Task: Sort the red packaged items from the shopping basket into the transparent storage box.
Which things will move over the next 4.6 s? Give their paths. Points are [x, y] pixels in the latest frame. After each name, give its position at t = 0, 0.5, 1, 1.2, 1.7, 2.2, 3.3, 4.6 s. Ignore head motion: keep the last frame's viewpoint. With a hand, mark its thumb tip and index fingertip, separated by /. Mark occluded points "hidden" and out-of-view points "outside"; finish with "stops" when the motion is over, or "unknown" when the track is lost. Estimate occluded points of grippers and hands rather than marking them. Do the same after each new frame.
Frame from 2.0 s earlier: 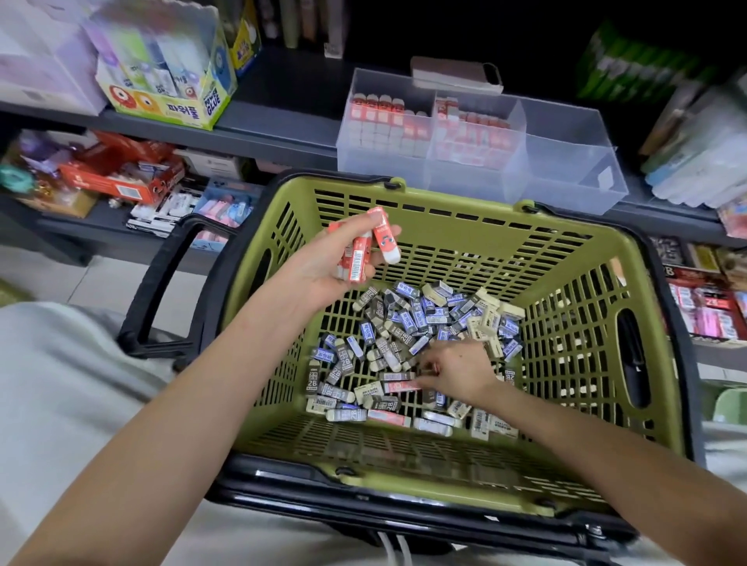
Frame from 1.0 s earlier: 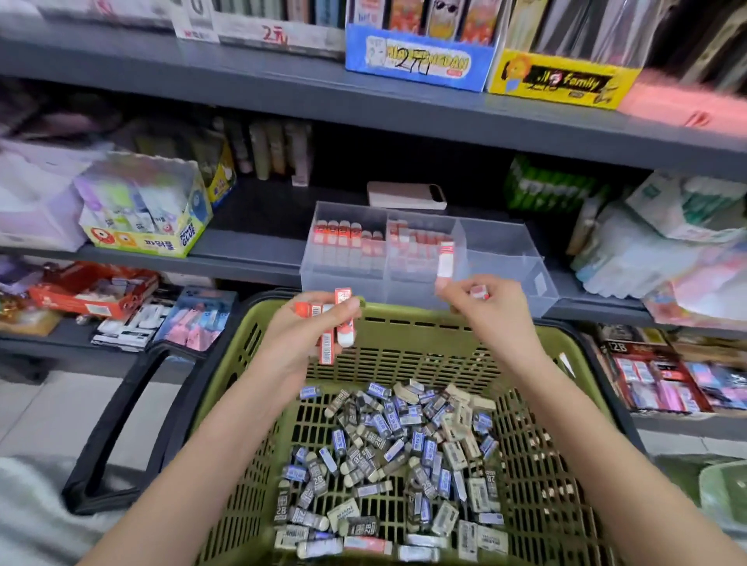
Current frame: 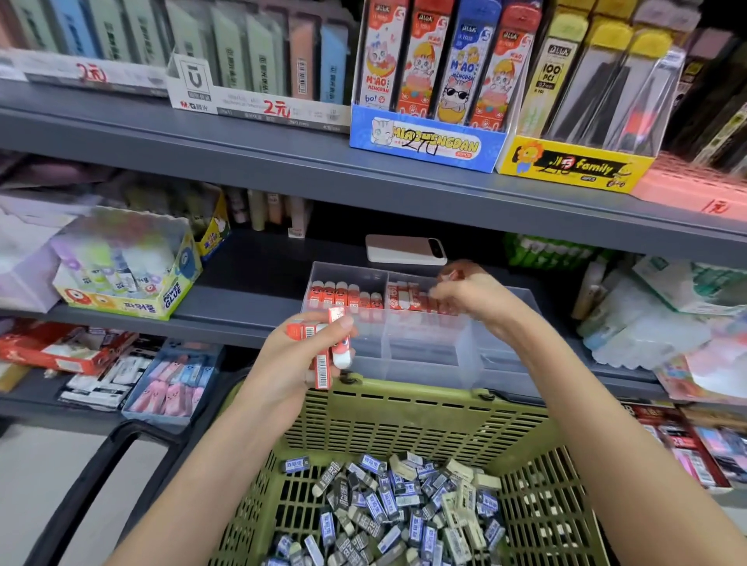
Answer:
bunch of red-sleeved erasers: [323, 345] [310, 335] [316, 331] [319, 327] [325, 321] [328, 330] [280, 311] [261, 312]
red-sleeved eraser: [449, 277] [449, 270] [448, 287] [444, 283] [424, 296] [426, 295] hidden hidden
red-sleeved eraser: hidden hidden hidden hidden hidden [350, 321] [369, 300] [381, 303]
left hand: [351, 318]/[350, 317] [335, 305]/[341, 307] [343, 302]/[348, 309] [345, 297]/[346, 300] [348, 292]/[351, 294] [353, 298]/[360, 303] [291, 295]/[300, 280] [265, 289]/[273, 297]
right hand: [425, 290]/[437, 290] [434, 278]/[443, 280] [436, 286]/[450, 286] [444, 276]/[443, 282] [417, 285]/[427, 300] [351, 330]/[358, 330] [363, 283]/[364, 282] [376, 280]/[375, 281]

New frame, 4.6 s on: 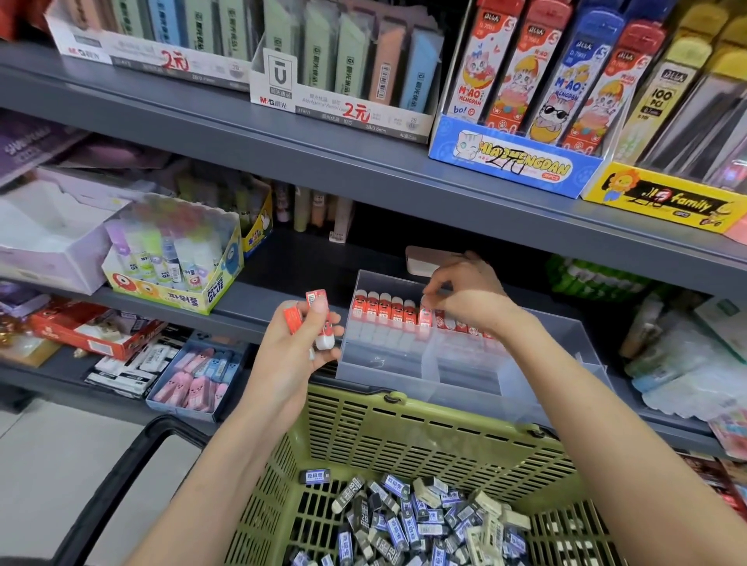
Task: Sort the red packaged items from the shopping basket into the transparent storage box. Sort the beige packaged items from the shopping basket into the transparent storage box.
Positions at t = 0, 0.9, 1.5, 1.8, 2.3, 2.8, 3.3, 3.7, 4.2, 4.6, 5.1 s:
bunch of red-sleeved erasers: [313, 320] [321, 332] [304, 320] [327, 305] [335, 329] [384, 294] [373, 301] stops
red-sleeved eraser: hidden [380, 346] [365, 297] stops
left hand: [320, 297]/[323, 304] [357, 320]/[372, 324] [303, 308]/[322, 292] [331, 310]/[326, 300] [344, 316]/[336, 312] [348, 334]/[349, 311] [349, 334]/[349, 311] [334, 333]/[336, 317] outside outside [389, 530]/[398, 520]
right hand: [422, 296]/[420, 296] [375, 362]/[370, 335] [359, 298]/[365, 293] [355, 299]/[368, 299] [339, 339]/[341, 337] [380, 287]/[388, 289] [368, 294]/[380, 303] [435, 401]/[434, 404] outside outside [472, 540]/[501, 520]

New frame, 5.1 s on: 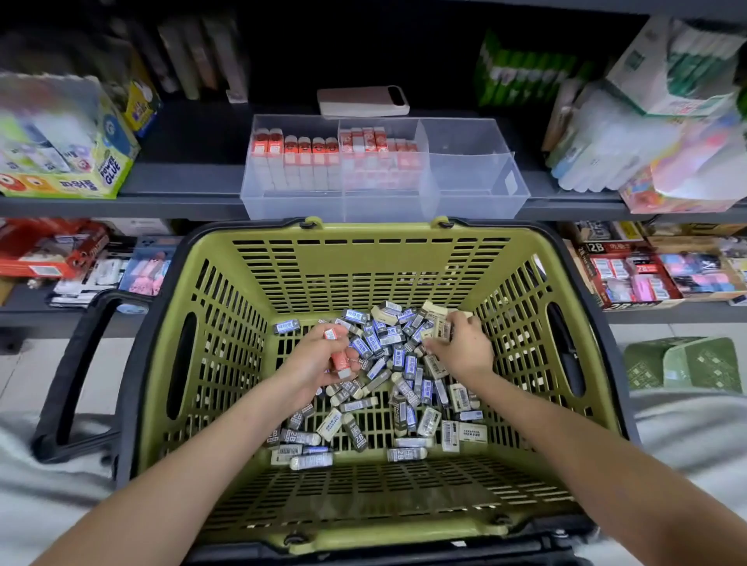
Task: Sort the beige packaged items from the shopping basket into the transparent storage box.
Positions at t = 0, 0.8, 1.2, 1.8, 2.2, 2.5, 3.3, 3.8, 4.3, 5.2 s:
red-sleeved eraser: [338, 355] [347, 363] hidden hidden hidden hidden hidden hidden hidden [391, 115]
bunch of beige erasers: [439, 328] [374, 330] [343, 350] [351, 345] [346, 305] [339, 223] [353, 169] [376, 170] [366, 156] [358, 150]
beige eraser: hidden hidden hidden [432, 359] [445, 220] [452, 133] [432, 173] stops
beige eraser: hidden hidden hidden hidden hidden hidden hidden [456, 98] [432, 165] [436, 154]
left hand: [345, 340]/[352, 332] [356, 306]/[380, 330] [354, 314]/[371, 334] [366, 313]/[365, 330] [358, 277]/[367, 285] [349, 190]/[357, 201] [363, 123]/[369, 145] [405, 121]/[404, 122] [387, 126]/[386, 126] [391, 132]/[388, 118]
right hand: [423, 337]/[447, 320] [365, 347]/[363, 310] [378, 329]/[366, 307] [426, 370]/[441, 361] [437, 222]/[436, 222] [452, 128]/[455, 121] [428, 143]/[430, 170] [456, 107]/[455, 105] [432, 150]/[422, 152] [473, 108]/[472, 102]

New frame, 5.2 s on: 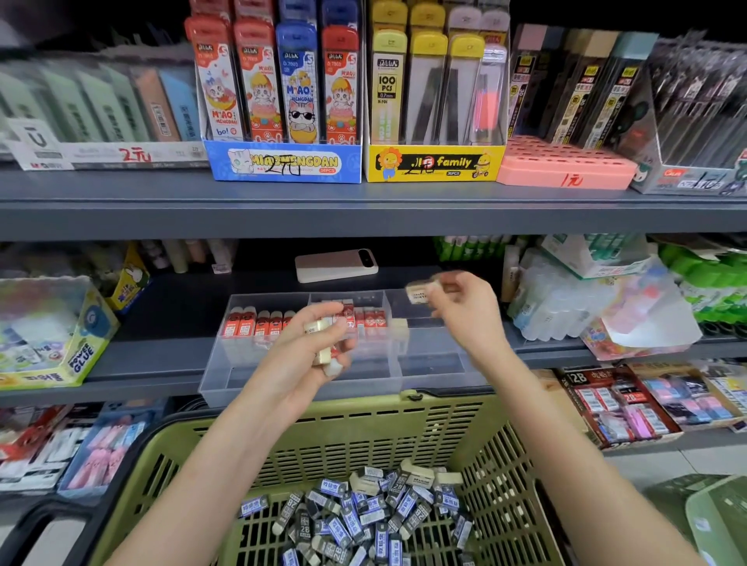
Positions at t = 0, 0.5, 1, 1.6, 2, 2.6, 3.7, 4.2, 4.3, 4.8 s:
red-sleeved eraser: [334, 356] [336, 346] [323, 322] [316, 335] [315, 324] [366, 332] [358, 310] stops
bunch of beige erasers: [321, 340] [319, 347] [313, 338] [410, 288] [397, 308] hidden hidden [396, 314] stops
beige eraser: [421, 292] [404, 313] [398, 318] [398, 318] hidden hidden hidden hidden hidden hidden
bunch of beige erasers: hidden hidden hidden hidden hidden hidden hidden [411, 503] [411, 503] [415, 485]
left hand: [350, 324]/[349, 307] [349, 350]/[346, 326] [319, 301]/[350, 314] [312, 314]/[334, 309] [320, 309]/[321, 305] [359, 330]/[353, 315] [264, 372]/[267, 355] [269, 426]/[272, 413] [309, 461]/[312, 447] [331, 518]/[322, 477]
right hand: [427, 287]/[427, 280] [404, 307]/[395, 309] [310, 343]/[328, 334] [424, 284]/[417, 281] [400, 301]/[395, 302] [365, 304]/[359, 313] [349, 313]/[370, 316] [385, 392]/[380, 397] [398, 454]/[395, 455] [409, 481]/[422, 466]

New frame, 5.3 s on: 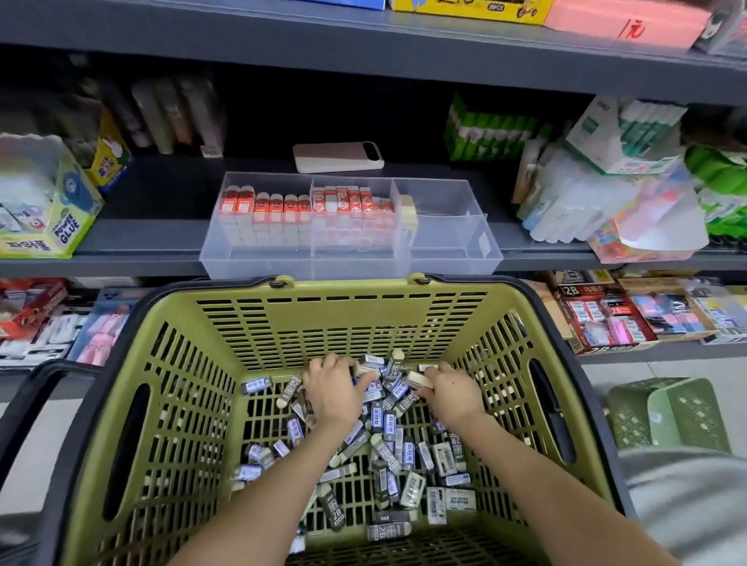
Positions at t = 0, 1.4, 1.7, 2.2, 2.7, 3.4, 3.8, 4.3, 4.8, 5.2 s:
bunch of beige erasers: [420, 380] [344, 417] [356, 424] [327, 410] [326, 410] [328, 277] [336, 190] [365, 185] [362, 210] [357, 203]
beige eraser: hidden [445, 465] [445, 465] [438, 460] [432, 456] [454, 193] [427, 227] stops
beige eraser: hidden hidden hidden hidden hidden hidden hidden hidden [447, 183] [425, 215]
left hand: [376, 367]/[353, 361] [376, 366]/[377, 392] [382, 405]/[386, 400] [353, 382]/[354, 391] [353, 385]/[352, 391] [347, 253]/[355, 258] [371, 171]/[351, 182] [398, 197]/[389, 181] [366, 198]/[384, 185] [374, 191]/[362, 180]
right hand: [419, 381]/[426, 372] [376, 402]/[386, 398] [417, 419]/[411, 415] [436, 458]/[444, 435] [441, 455]/[430, 443] [455, 194]/[456, 181] [438, 210]/[419, 217] [404, 172]/[395, 214] [443, 181]/[447, 175] [434, 201]/[421, 207]

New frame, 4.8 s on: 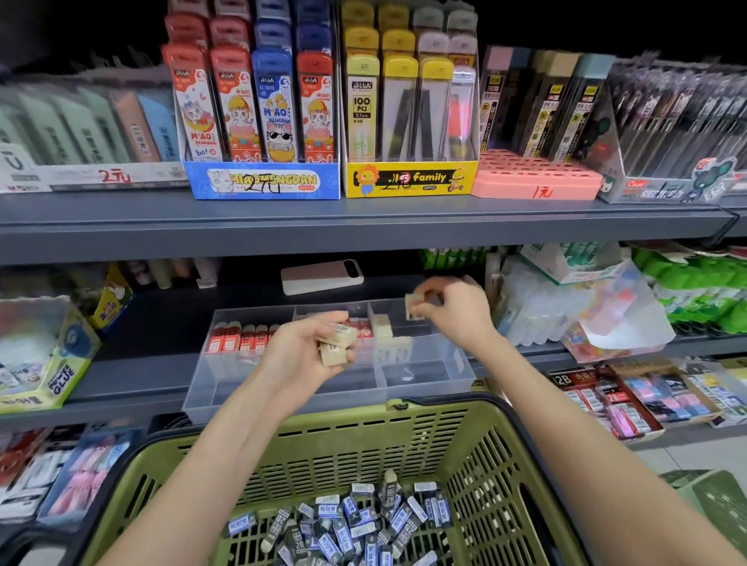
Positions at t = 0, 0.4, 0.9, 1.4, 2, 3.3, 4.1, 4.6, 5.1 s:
bunch of beige erasers: [336, 344] [331, 338] [340, 333] [347, 331] [352, 329] [397, 317] stops
beige eraser: [416, 306] [401, 333] stops
beige eraser: hidden hidden [369, 323] [407, 313] hidden [399, 323] stops
left hand: [339, 334]/[355, 319] [345, 330]/[336, 314] [379, 338]/[366, 314] [360, 351]/[361, 314] [372, 347]/[359, 312] [352, 381]/[344, 363] outside/[307, 522] outside outside
right hand: [413, 303]/[416, 296] [408, 319]/[398, 323] [376, 317]/[374, 333] [405, 306]/[402, 298] [379, 300]/[397, 337] [411, 332]/[405, 318] outside outside outside

